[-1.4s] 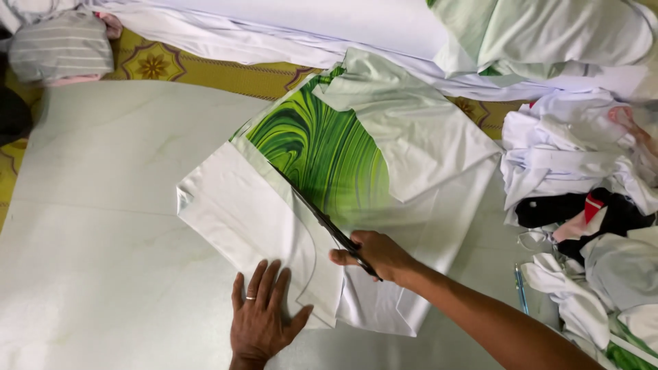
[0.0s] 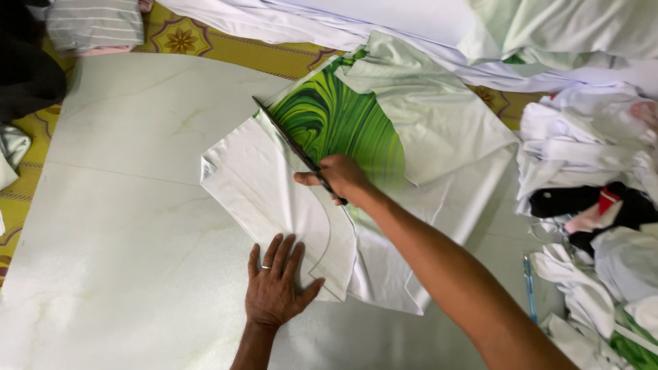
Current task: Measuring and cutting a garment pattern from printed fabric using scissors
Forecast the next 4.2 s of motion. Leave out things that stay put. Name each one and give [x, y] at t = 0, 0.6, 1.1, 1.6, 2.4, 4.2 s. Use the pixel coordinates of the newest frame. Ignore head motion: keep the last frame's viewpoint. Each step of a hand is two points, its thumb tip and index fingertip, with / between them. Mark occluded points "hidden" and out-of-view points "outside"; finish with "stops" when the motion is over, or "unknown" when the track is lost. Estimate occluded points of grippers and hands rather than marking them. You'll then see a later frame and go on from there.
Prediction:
black tailor's scissors: [303, 156] [507, 331] [520, 342] stops
green swirl and white fabric panel with logo: [396, 159] [396, 159] [383, 159] [291, 203] [311, 204] [215, 156]
white folded pattern piece: [278, 200] [282, 213] outside hidden hidden hidden
left hand: [322, 280]/[299, 243] [302, 280]/[306, 270] [384, 332]/[381, 289] [196, 310]/[184, 295] [200, 320]/[192, 309] outside
right hand: [292, 177]/[322, 183] [481, 369]/outside outside unknown

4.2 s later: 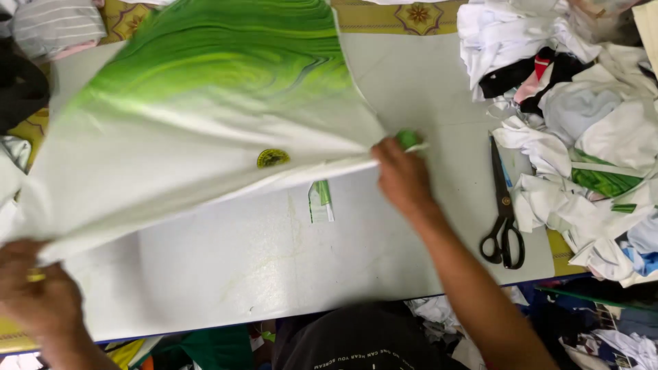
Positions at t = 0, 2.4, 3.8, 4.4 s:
green swirl and white fabric panel with logo: [206, 113] [311, 210] hidden hidden
pale fabric panel with number 12: hidden [185, 166] [191, 165] [278, 192]
small green and white fabric strip: [321, 200] hidden [464, 255] hidden
left hand: [46, 261]/[45, 241] [316, 259]/[312, 258] [352, 204]/[351, 203] [265, 242]/[255, 232]
right hand: [396, 170]/[378, 151] [347, 229]/[333, 221] [500, 282]/[491, 281] [433, 234]/[441, 239]

